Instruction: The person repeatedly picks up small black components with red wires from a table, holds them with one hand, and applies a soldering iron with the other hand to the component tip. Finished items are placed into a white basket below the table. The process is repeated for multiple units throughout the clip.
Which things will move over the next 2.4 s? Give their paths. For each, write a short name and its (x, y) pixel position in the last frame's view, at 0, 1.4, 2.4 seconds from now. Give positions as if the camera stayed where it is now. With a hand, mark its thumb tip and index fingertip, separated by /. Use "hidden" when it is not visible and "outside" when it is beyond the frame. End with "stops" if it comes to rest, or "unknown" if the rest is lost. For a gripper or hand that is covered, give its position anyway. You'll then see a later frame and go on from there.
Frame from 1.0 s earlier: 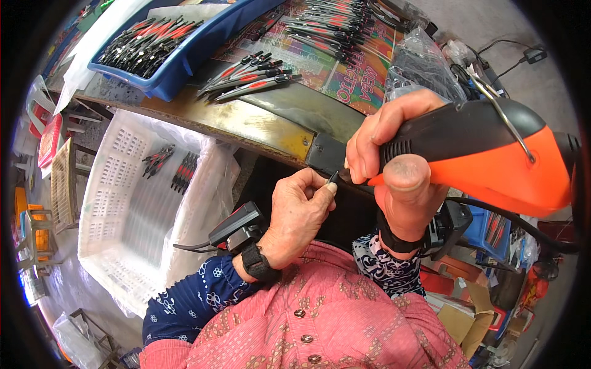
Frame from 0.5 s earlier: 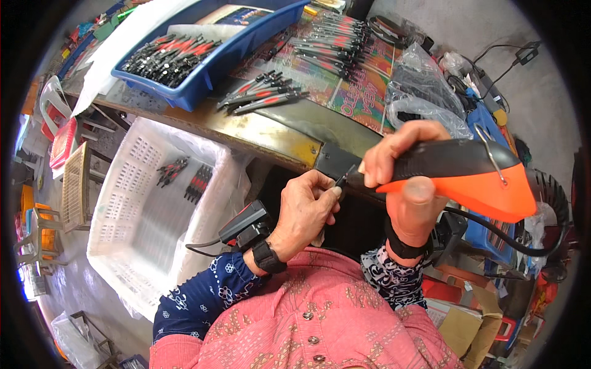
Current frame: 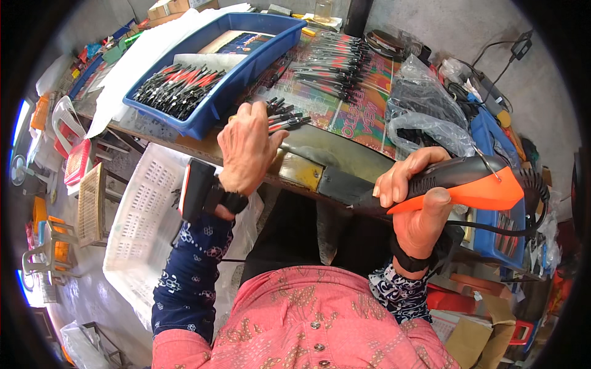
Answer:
orange and black electric tool: hidden (408, 173) (392, 172)
bunch of black and red pens: (279, 117) hidden (108, 190)
left hand: (281, 133)/(264, 113) (321, 99)/(319, 104) (171, 173)/(169, 159)

